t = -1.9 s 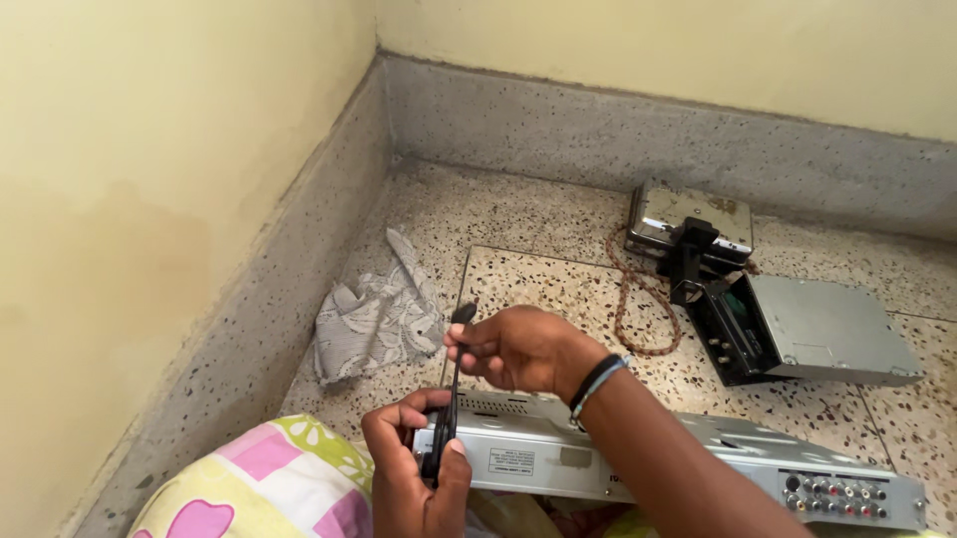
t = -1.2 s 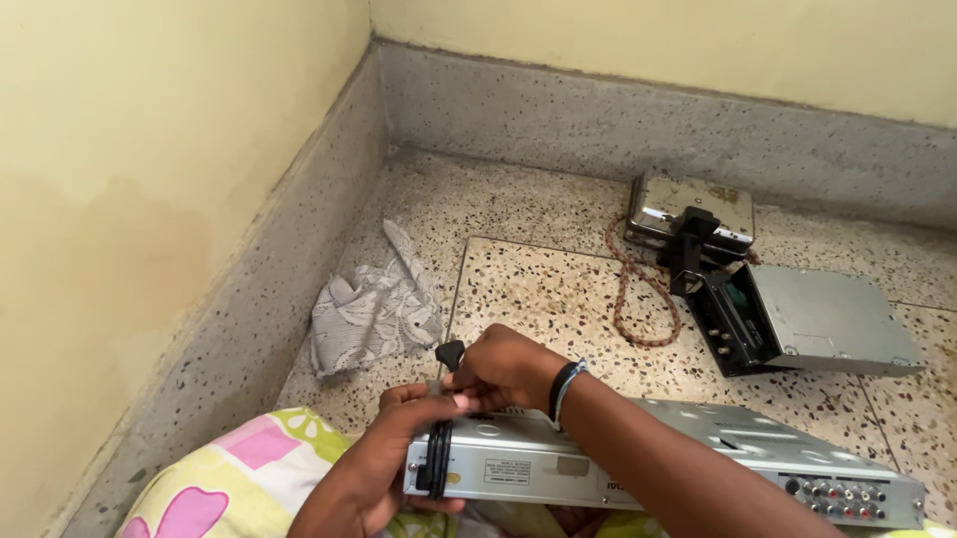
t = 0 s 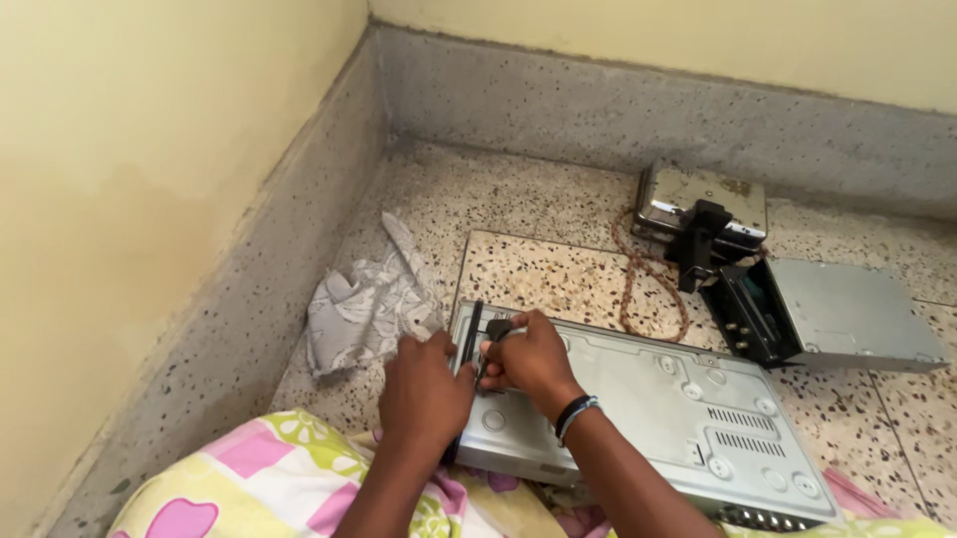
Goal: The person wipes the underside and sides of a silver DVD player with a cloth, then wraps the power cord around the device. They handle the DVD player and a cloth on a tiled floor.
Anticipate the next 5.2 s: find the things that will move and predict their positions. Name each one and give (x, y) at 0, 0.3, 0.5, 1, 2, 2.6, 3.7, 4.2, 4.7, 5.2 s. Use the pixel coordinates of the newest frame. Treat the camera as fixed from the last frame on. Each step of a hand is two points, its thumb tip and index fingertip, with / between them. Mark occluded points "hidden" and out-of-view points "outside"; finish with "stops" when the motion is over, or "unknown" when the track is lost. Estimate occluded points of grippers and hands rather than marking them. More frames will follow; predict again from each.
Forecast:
silver DVD player: (628, 415) (634, 409) (635, 405) (629, 407) (622, 409) (625, 405) (621, 401) (621, 402) (620, 400) (613, 403)
black power cord: (470, 359) (458, 424) (464, 419) (468, 395) (461, 392) (464, 387) (459, 389) (456, 392) (455, 391) (445, 398)
left hand: (469, 373)/(450, 352) (488, 371)/(466, 354) (493, 372)/(467, 360) (481, 359)/(454, 358) (472, 342)/(461, 344) (476, 325)/(461, 338) (501, 338)/(472, 347) (498, 338)/(468, 347) (492, 339)/(466, 348) (492, 328)/(483, 321)
right hand: (487, 344)/(505, 330) (493, 346)/(507, 326) (488, 347)/(502, 329) (499, 339)/(493, 335) (492, 342)/(482, 334) (486, 354)/(484, 337) (474, 356)/(488, 341) (472, 353)/(482, 343) (484, 348)/(483, 338) (468, 349)/(470, 342)

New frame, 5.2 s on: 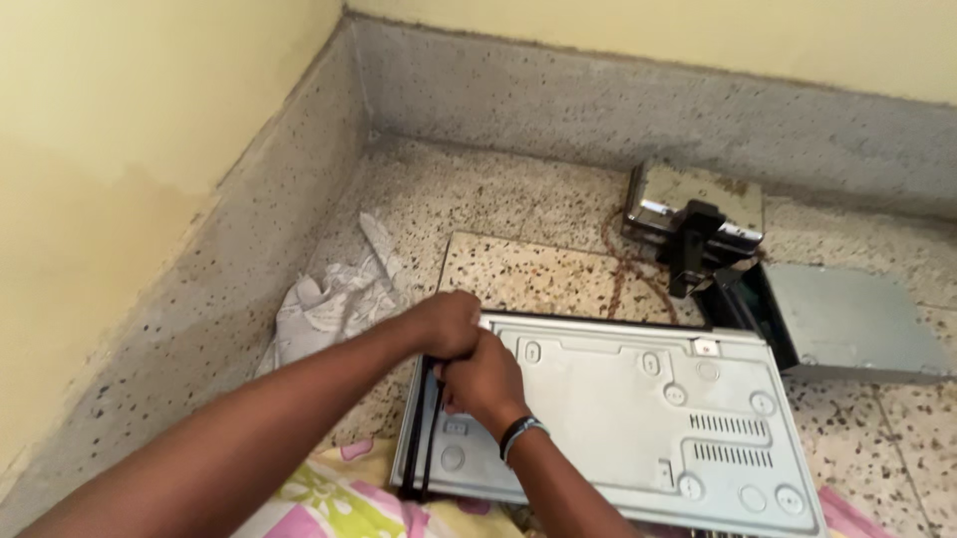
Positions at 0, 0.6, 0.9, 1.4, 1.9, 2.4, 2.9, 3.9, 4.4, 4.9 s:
silver DVD player: (603, 421) (612, 414) (610, 411) (606, 410) (602, 402) (600, 402) (610, 418) (651, 337) (657, 309) (594, 317)
black power cord: (423, 414) (430, 400) (430, 401) (431, 400) (430, 399) (422, 399) (435, 394) (443, 291) (457, 283) (446, 341)
olive-green cloth: hidden hidden hidden hidden hidden hidden hidden (572, 482) (572, 482) (533, 476)
left hand: (476, 338)/(468, 330) (455, 344)/(432, 353) (456, 346)/(431, 352) (448, 345)/(428, 352) (445, 345)/(431, 356) (438, 343)/(422, 336) (457, 365)/(410, 358) (412, 311)/(442, 257) (500, 324)/(464, 278) (473, 295)/(443, 295)
right hand: (446, 364)/(450, 356) (450, 359)/(455, 351) (442, 364)/(454, 356) (455, 363)/(429, 332) (447, 360)/(438, 324) (431, 364)/(430, 326) (496, 420)/(485, 367) (613, 365)/(611, 312) (649, 344)/(638, 301) (536, 509)/(514, 462)

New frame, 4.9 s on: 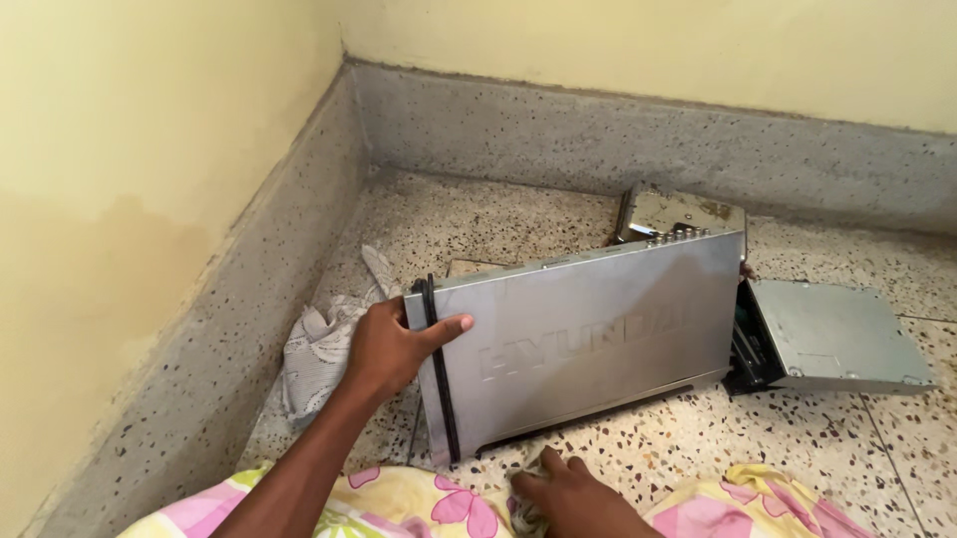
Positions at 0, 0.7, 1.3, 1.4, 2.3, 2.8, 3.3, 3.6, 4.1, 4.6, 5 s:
silver DVD player: (580, 344) (594, 362) (563, 415) (561, 414) (565, 419) (571, 421) stops
black power cord: (441, 371) (424, 366) (409, 409) (409, 410) (411, 440) (408, 474) (427, 330) (429, 325) hidden hidden hidden
olive-green cloth: (528, 501) (746, 366) (705, 398) (697, 402) (632, 407) (594, 358) (695, 391) (584, 392) (660, 370) (522, 328) (564, 332)
left hand: (466, 326)/(438, 326) (456, 342)/(442, 301) (449, 335)/(423, 334) (447, 337)/(419, 337) (465, 392)/(400, 323) (470, 383)/(451, 322) (469, 383)/(456, 331) (467, 384)/(455, 333) (464, 382)/(452, 327) (464, 373)/(444, 323) (464, 372)/(446, 325)
right hand: (533, 534)/(511, 488) (760, 349)/(770, 331) (711, 372)/(719, 386) (702, 373)/(720, 382) (551, 409)/(578, 357) (565, 372)/(558, 345) (653, 400)/(661, 354) (572, 393)/(581, 347) (638, 390)/(655, 358) (509, 358)/(506, 322) (541, 349)/(550, 319)

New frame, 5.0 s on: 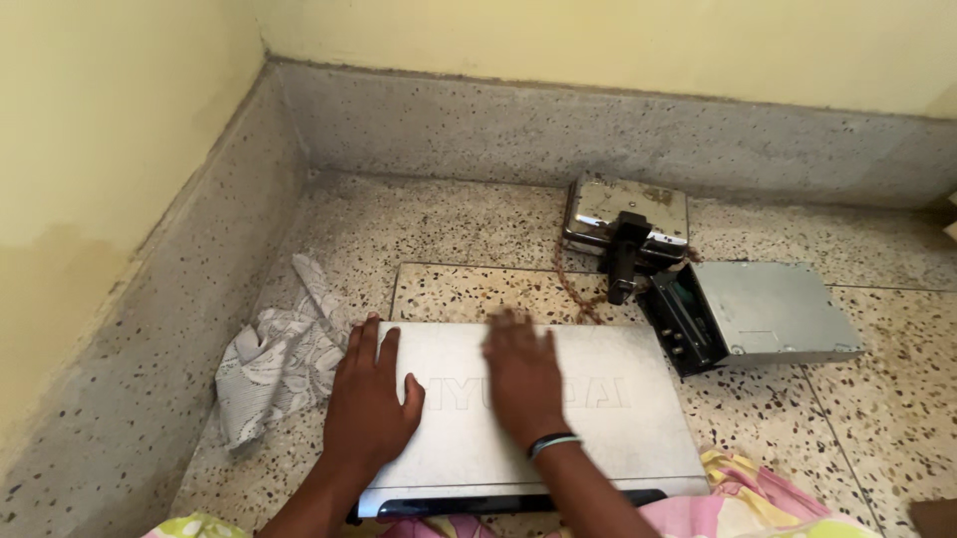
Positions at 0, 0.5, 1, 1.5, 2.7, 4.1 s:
olive-green cloth: (508, 326) (651, 338) hidden hidden hidden hidden
right hand: (489, 345)/(497, 313) (637, 354)/(648, 331) (629, 357)/(645, 328) (630, 364)/(640, 335) (629, 352)/(642, 326) (630, 352)/(643, 323)

